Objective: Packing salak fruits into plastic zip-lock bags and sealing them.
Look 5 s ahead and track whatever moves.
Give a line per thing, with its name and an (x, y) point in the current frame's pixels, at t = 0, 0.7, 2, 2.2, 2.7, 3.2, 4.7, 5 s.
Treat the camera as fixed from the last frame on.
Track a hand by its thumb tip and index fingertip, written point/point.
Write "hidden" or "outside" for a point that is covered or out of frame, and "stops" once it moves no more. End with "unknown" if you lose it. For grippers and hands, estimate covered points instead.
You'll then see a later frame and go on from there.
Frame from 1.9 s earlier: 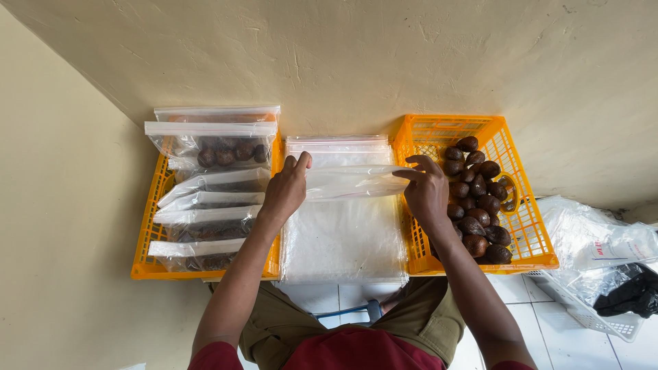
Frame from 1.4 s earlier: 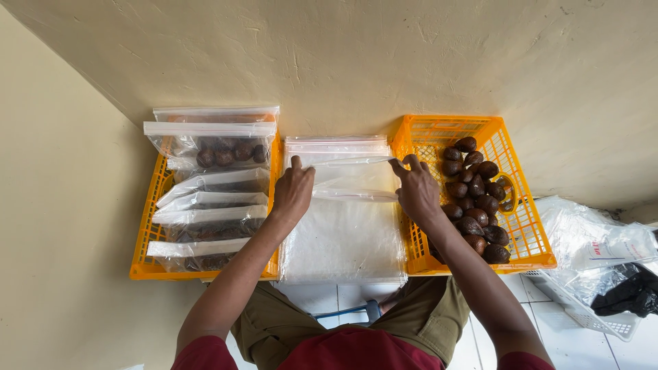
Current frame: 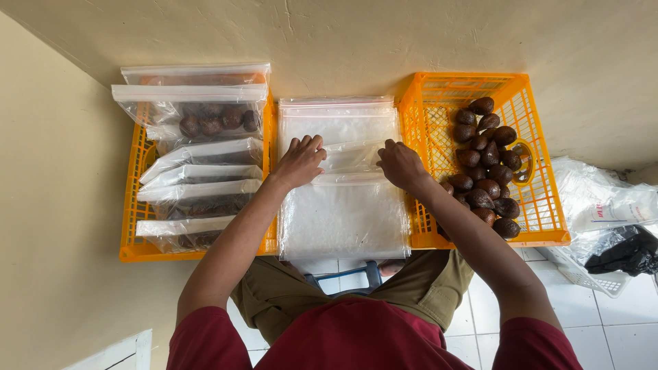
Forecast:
clear zip-lock bag: (350, 164) (351, 166) (348, 167) (347, 166) (341, 176) (341, 176) (351, 167) (351, 167)
pointed brown salak fruit: (468, 157) (468, 157) (460, 159) (465, 148) (361, 134) (339, 155) (326, 172) (326, 172)
small brown salak fruit: (445, 190) (445, 190) (445, 190) (445, 190) (445, 190) (445, 190) (436, 187) (435, 144)
left hand: (319, 170)/(320, 162) (318, 140)/(324, 139) (320, 143)/(323, 138) (322, 142)/(325, 135) (348, 155)/(347, 135) (333, 161)/(337, 148) (326, 154)/(327, 146) (335, 153)/(337, 141)
right hand: (384, 167)/(385, 158) (470, 144)/(471, 133) (467, 166)/(462, 153) (463, 160)/(466, 145) (366, 143)/(372, 129) (342, 163)/(346, 150) (424, 203)/(426, 183) (443, 160)/(443, 131)

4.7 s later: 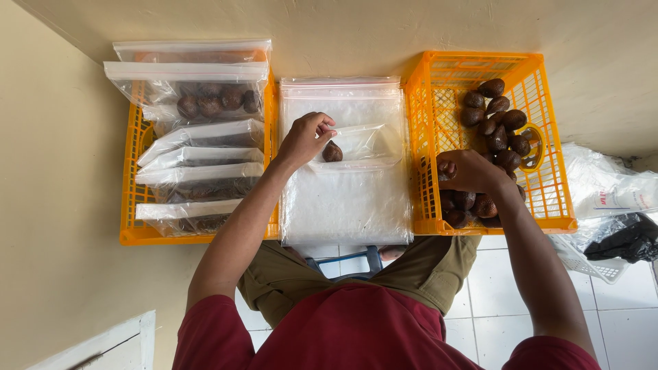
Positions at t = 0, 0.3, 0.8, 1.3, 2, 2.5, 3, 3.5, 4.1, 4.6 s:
small brown salak fruit: (445, 170) (448, 124) (348, 130) (349, 146) (347, 151) stops
round brown salak fruit: hidden (447, 177) (447, 177) (447, 177) (447, 177) (450, 177) (452, 169) (380, 124) (364, 141) (366, 146)
left hand: (332, 134)/(333, 126) (341, 134)/(343, 121) (350, 140)/(350, 117) (333, 156)/(339, 143) (335, 142)/(337, 138) (337, 132)/(340, 125) (336, 132)/(340, 125) (354, 139)/(353, 121) (348, 150)/(350, 129) (343, 143)/(343, 126)
right hand: (431, 186)/(433, 166) (454, 141)/(455, 111) (355, 146)/(353, 117) (354, 157)/(350, 140) (402, 121)/(400, 110) (449, 184)/(446, 166) (444, 183)/(452, 161) (377, 140)/(377, 108) (369, 152)/(365, 130) (371, 160)/(368, 139)

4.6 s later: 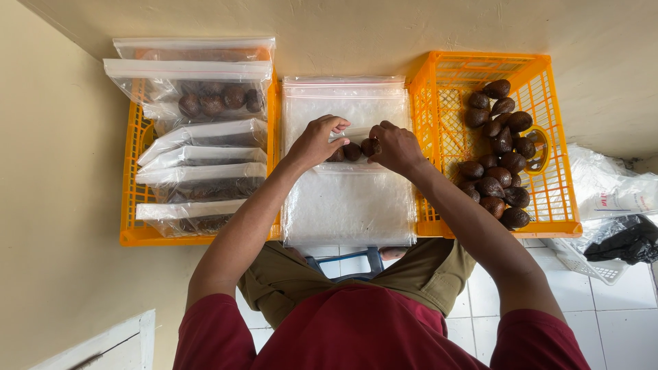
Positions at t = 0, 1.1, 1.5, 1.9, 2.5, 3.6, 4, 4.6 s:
plump brown salak fruit: hidden hidden (416, 109) (363, 117) (389, 143) (384, 149) stops
left hand: (347, 144)/(347, 127) (342, 136)/(346, 122) (357, 133)/(359, 109) (354, 133)/(356, 107) (346, 135)/(351, 124) (317, 159)/(309, 155) (316, 157)/(307, 153) (299, 154)/(300, 138)
right hand: (374, 161)/(373, 140) (434, 176)/(437, 156) (415, 128)/(426, 94) (356, 135)/(373, 105) (386, 155)/(398, 138) (403, 137)/(400, 130) (395, 150)/(401, 148) (420, 141)/(416, 133)

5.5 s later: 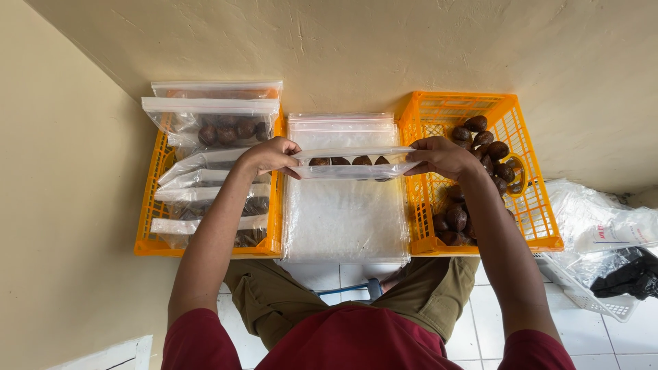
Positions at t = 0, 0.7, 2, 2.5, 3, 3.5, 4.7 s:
clear zip-lock bag: (352, 164) (355, 146) (356, 162) (354, 161) (357, 154) (355, 166) (354, 166)
pointed brown salak fruit: (320, 164) (326, 151) (324, 172) (324, 175) (327, 172) (323, 179) (319, 184)
small brown salak fruit: (340, 164) (341, 154) (343, 173) (343, 176) (346, 173) (340, 178) (336, 184)
round brown salak fruit: (362, 163) (364, 153) (363, 173) (363, 176) (367, 173) (360, 177) (355, 182)
plump brown salak fruit: (381, 165) (385, 154) (383, 173) (384, 175) (387, 172) (377, 176) (371, 183)
left hand: (299, 167)/(305, 163) (288, 136)/(298, 139) (302, 157)/(298, 146) (304, 164)/(306, 158) (303, 144)/(303, 143) (295, 158)/(303, 149) (304, 157)/(303, 147)
right hand: (407, 155)/(403, 157) (428, 148)/(413, 141) (419, 158)/(411, 153) (421, 144)/(411, 148) (427, 147)/(415, 139) (419, 150)/(418, 144) (415, 160)/(423, 154)

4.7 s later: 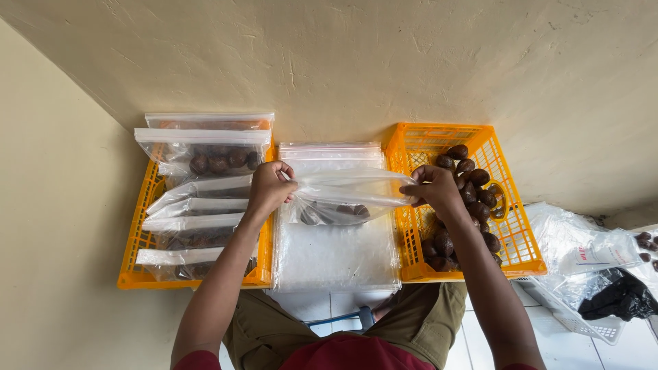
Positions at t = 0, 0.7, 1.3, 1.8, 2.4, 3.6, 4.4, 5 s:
clear zip-lock bag: (344, 196) (348, 191) (352, 185) (345, 191) (351, 188) (353, 184) stops
pointed brown salak fruit: (311, 215) (318, 210) (320, 202) (316, 212) (321, 213) (320, 217) (319, 213) (316, 219)
small brown salak fruit: (327, 215) (335, 209) (337, 203) (332, 211) (337, 212) (336, 217) (334, 214) (331, 220)
round brown salak fruit: (345, 213) (353, 208) (356, 205) (350, 207) (356, 210) (356, 216) (352, 214) (350, 218)
plump brown salak fruit: (361, 212) (372, 206) (374, 205) (365, 203) (374, 208) (374, 214) (369, 213) (365, 216)
left hand: (295, 188)/(294, 178) (301, 178)/(295, 184) (306, 169)/(297, 164) (284, 172)/(297, 170) (282, 171)/(294, 169) (283, 159)/(295, 154) (285, 165)/(296, 162) (271, 143)/(286, 145)
right hand: (402, 189)/(410, 183) (414, 176)/(406, 175) (410, 174)/(408, 166) (413, 175)/(406, 173) (440, 173)/(424, 166) (449, 167)/(426, 156) (444, 165)/(438, 153) (462, 165)/(437, 153)

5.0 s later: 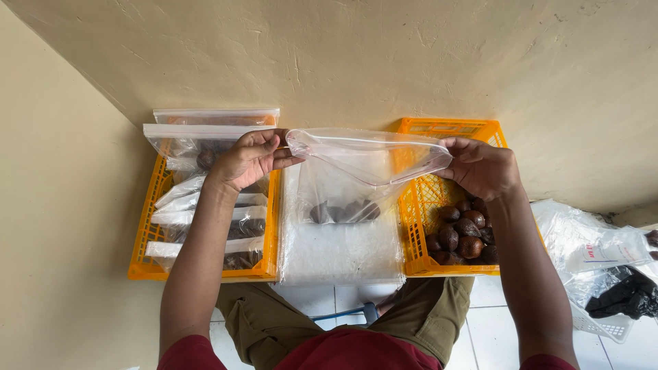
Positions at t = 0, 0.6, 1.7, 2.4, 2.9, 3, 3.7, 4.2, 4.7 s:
clear zip-lock bag: (357, 176) (356, 177) (363, 182) (361, 131) (348, 202) (346, 211) (344, 216) stops
pointed brown salak fruit: (321, 213) (323, 215) hidden (325, 163) (316, 164) stops
small brown salak fruit: (336, 214) (339, 215) hidden (342, 164) (332, 159) (331, 160) (332, 166) stops
round brown salak fruit: (355, 212) (358, 212) hidden (359, 164) (355, 163) stops
plump brown salak fruit: (370, 210) (375, 210) hidden (375, 165) stops
left hand: (278, 137)/(292, 139) (303, 151)/(297, 142) (278, 162)/(279, 171) (299, 103)/(286, 71) (293, 255)/(302, 256) (295, 271)/(304, 273) (331, 253)/(322, 243) (342, 201)/(331, 179) (343, 197)/(341, 180)
right hand: (466, 159)/(442, 147) (442, 158)/(447, 152) (474, 163)/(462, 172) (441, 100)/(467, 75) (422, 253)/(423, 251) (416, 266)/(416, 268) (371, 252)/(375, 237) (347, 197)/(358, 177) (347, 198)/(350, 181)

